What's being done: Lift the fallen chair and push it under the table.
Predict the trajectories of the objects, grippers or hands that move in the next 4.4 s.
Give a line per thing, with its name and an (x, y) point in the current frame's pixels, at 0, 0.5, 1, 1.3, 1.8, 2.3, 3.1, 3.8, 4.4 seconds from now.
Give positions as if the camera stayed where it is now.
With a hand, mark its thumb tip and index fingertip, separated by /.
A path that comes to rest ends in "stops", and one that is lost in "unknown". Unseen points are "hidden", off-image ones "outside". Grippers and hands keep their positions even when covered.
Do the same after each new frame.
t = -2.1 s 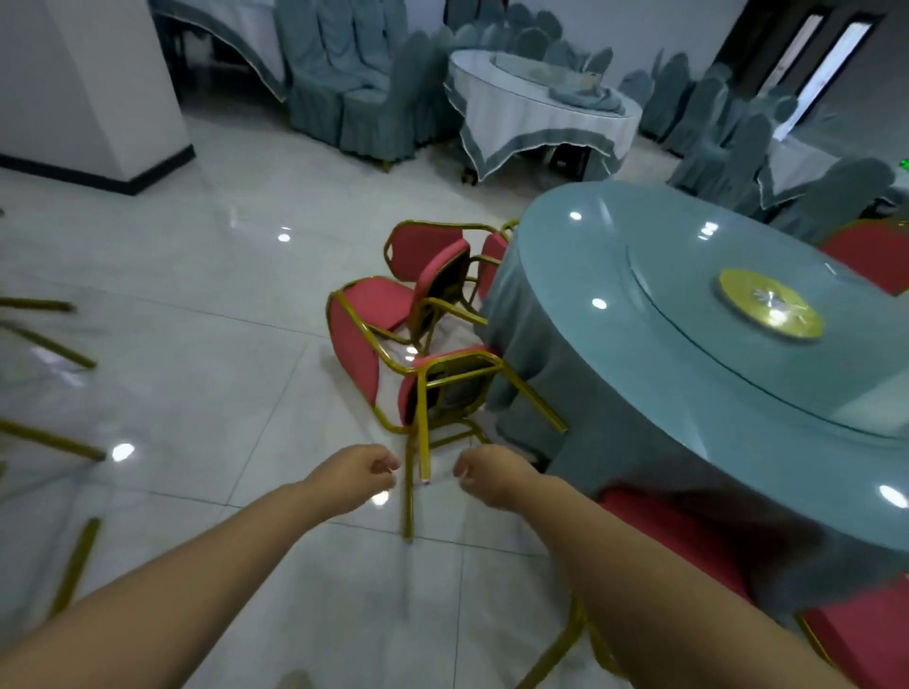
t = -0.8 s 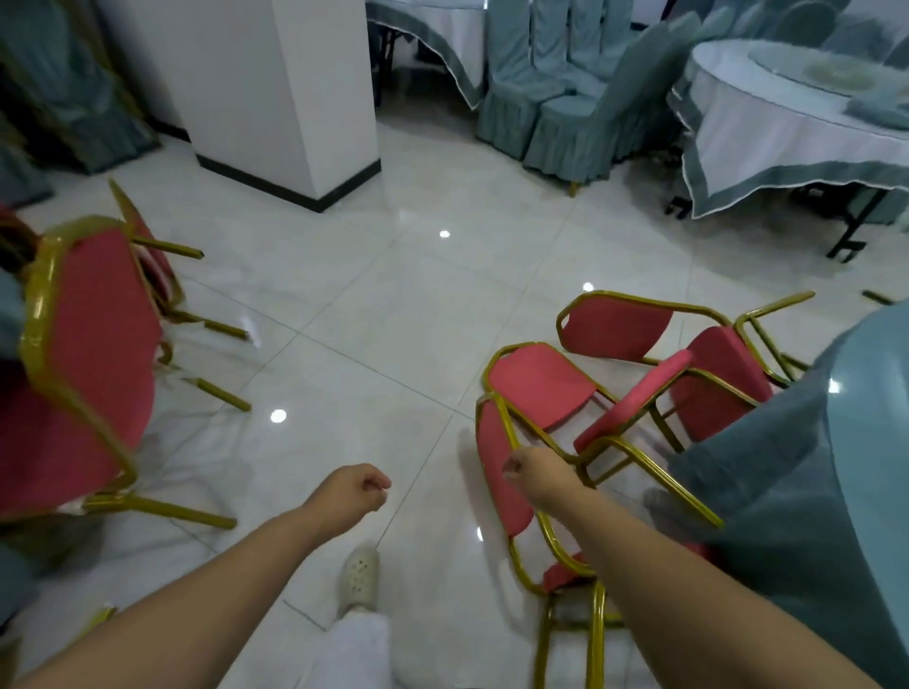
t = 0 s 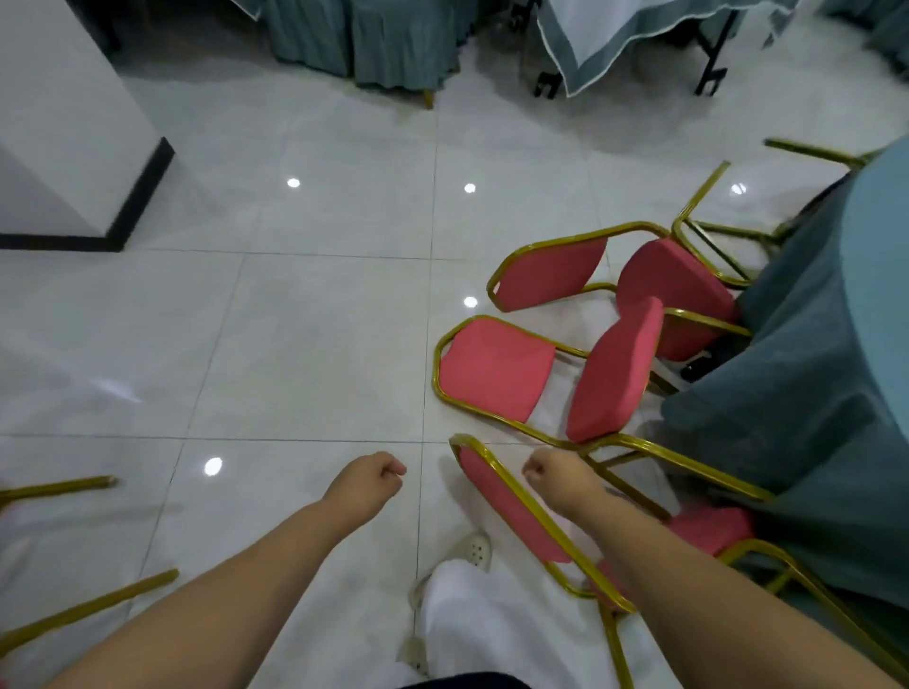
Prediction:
red chair with gold frame: (675, 547) (675, 547) (623, 541) (625, 552) (656, 566) (686, 580) outside outside outside
left hand: (395, 480)/(402, 476) (425, 393)/(434, 397) (437, 384)/(444, 389) (439, 402)/(447, 406) (461, 403)/(473, 406) (497, 394)/(529, 385) (513, 597)/(521, 580) outside outside
right hand: (531, 471)/(529, 479) (509, 428)/(507, 437) (483, 433)/(485, 427) (479, 441)/(484, 434) (512, 453)/(514, 445) (569, 460)/(575, 451) outside outside outside

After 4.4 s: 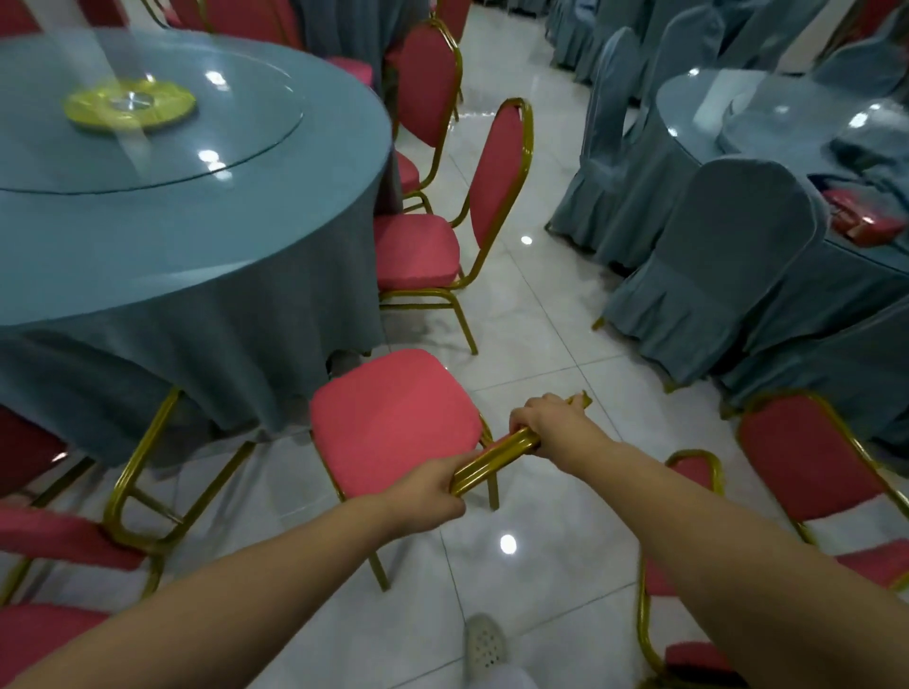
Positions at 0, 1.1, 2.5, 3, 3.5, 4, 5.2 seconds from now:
red chair with gold frame: (412, 433) (402, 397) hidden hidden hidden (402, 417) (402, 417)
left hand: (462, 504)/(489, 454) (443, 439)/(435, 419) outside unknown
right hand: (521, 446)/(511, 433) (505, 382)/(490, 369) outside outside outside outside outside

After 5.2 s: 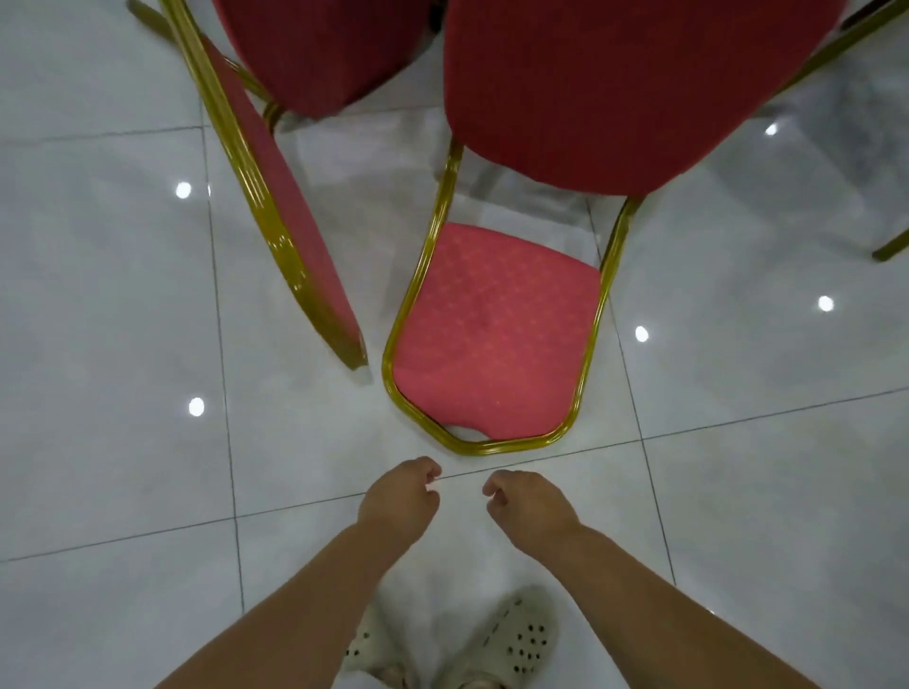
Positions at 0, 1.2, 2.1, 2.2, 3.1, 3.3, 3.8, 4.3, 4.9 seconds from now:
red chair with gold frame: (547, 192) (535, 224) outside outside outside outside outside outside outside
left hand: (428, 487)/(438, 464) (427, 489)/(443, 483) unknown
right hand: (490, 494)/(484, 484) (485, 516)/(480, 497) unknown

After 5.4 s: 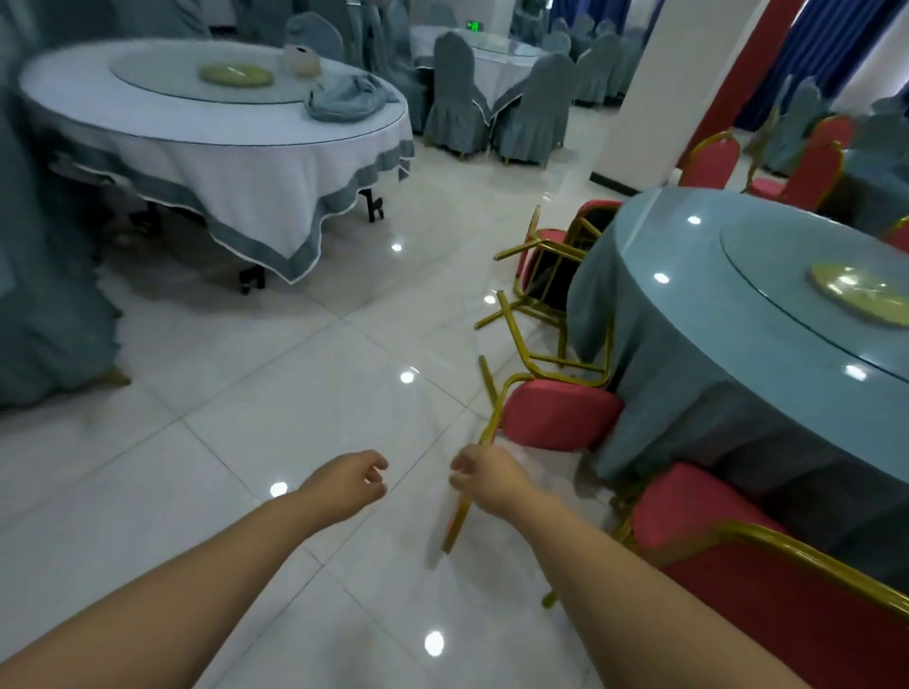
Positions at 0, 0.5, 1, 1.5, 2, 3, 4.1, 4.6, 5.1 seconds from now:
red chair with gold frame: (540, 418) (540, 418) (540, 418) (540, 418) (540, 418) (530, 404) (541, 346) (530, 295) (515, 255)
left hand: (385, 485)/(385, 466) (334, 386)/(342, 384) (359, 272)/(366, 271) (359, 224)/(366, 228) (447, 257)/(452, 263) (488, 416)/(493, 425) (513, 333)/(514, 342) (512, 272)/(519, 276) (483, 224)/(487, 224)
right hand: (451, 476)/(454, 467) (416, 381)/(413, 385) (424, 305)/(422, 308) (402, 259)/(402, 265) (473, 295)/(466, 294) (478, 460)/(484, 463) (491, 363)/(502, 357) (505, 279)/(518, 266) (484, 216)/(490, 214)

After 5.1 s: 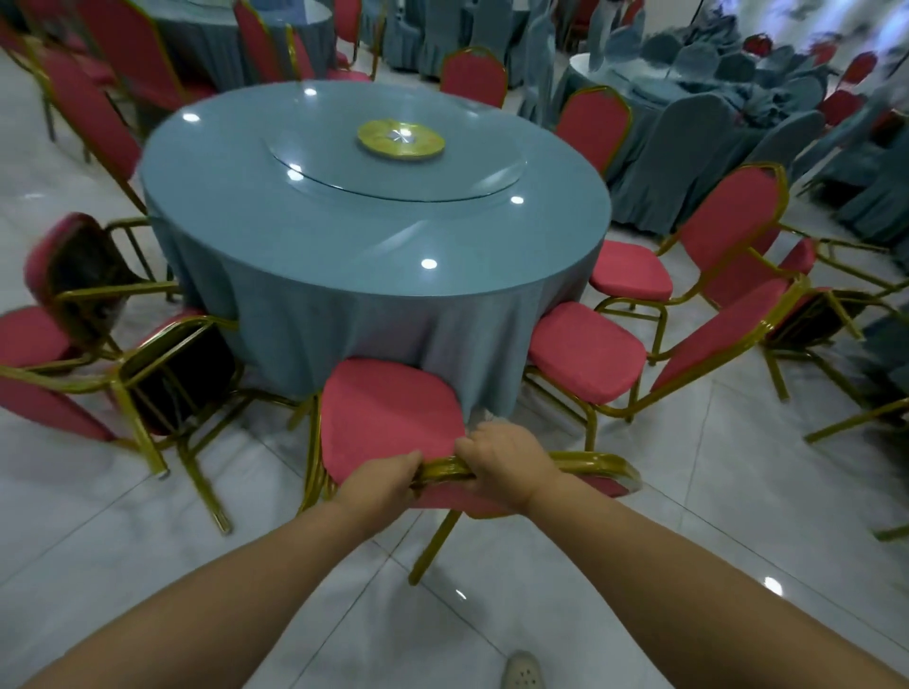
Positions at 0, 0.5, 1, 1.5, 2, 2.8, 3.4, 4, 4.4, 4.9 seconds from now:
red chair with gold frame: (398, 433) (381, 438) (358, 438) (325, 454) (361, 461) (417, 422) (387, 417) stops
left hand: (415, 484)/(416, 476) (450, 484)/(447, 465) (388, 486)/(377, 473) (226, 526)/(216, 514) (329, 534)/(311, 525) (442, 437)/(427, 430) (292, 483)/(273, 433) outside outside outside
right hand: (450, 480)/(470, 467) (498, 474)/(521, 467) (433, 482)/(448, 482) (315, 514)/(320, 505) (405, 530)/(405, 516) (504, 427)/(505, 418) (341, 408)/(343, 401) outside outside outside

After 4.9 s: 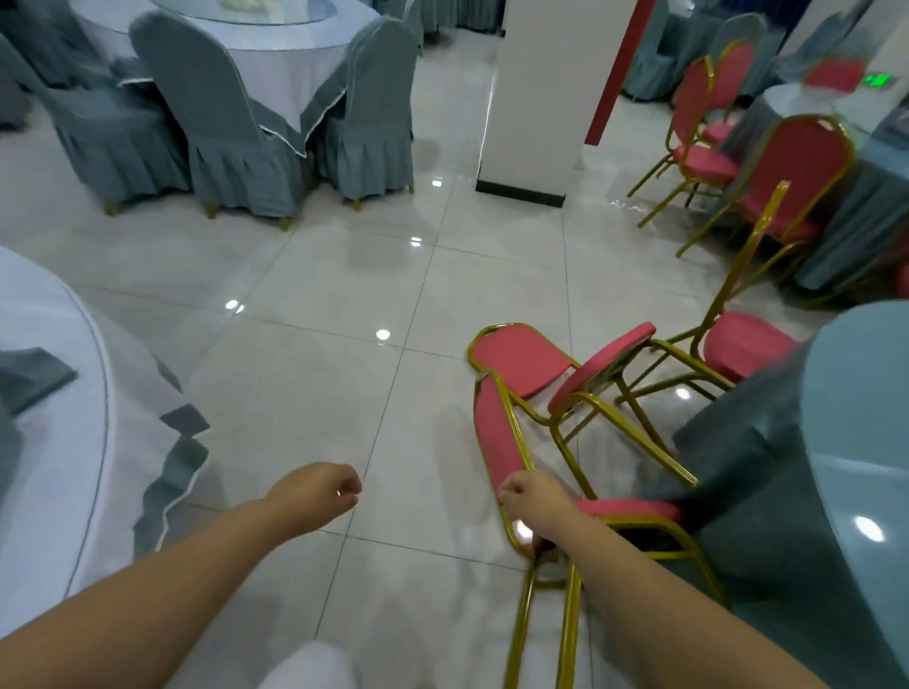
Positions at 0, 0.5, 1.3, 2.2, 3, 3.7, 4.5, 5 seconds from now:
red chair with gold frame: (589, 514) (589, 514) (589, 514) (569, 526) (598, 527) (580, 477) (573, 565) (571, 646)
left hand: (354, 492)/(357, 486) (364, 312)/(366, 314) (460, 257)/(463, 264) (480, 317)/(482, 324) (513, 300)/(518, 308) (528, 266)/(531, 259) (504, 347)/(510, 340) (500, 467)/(504, 468)
right hand: (506, 492)/(499, 500) (480, 347)/(473, 355) (522, 302)/(518, 309) (492, 359)/(495, 361) (524, 344)/(527, 345) (537, 284)/(546, 296) (493, 407)/(506, 407) (478, 579)/(497, 598)

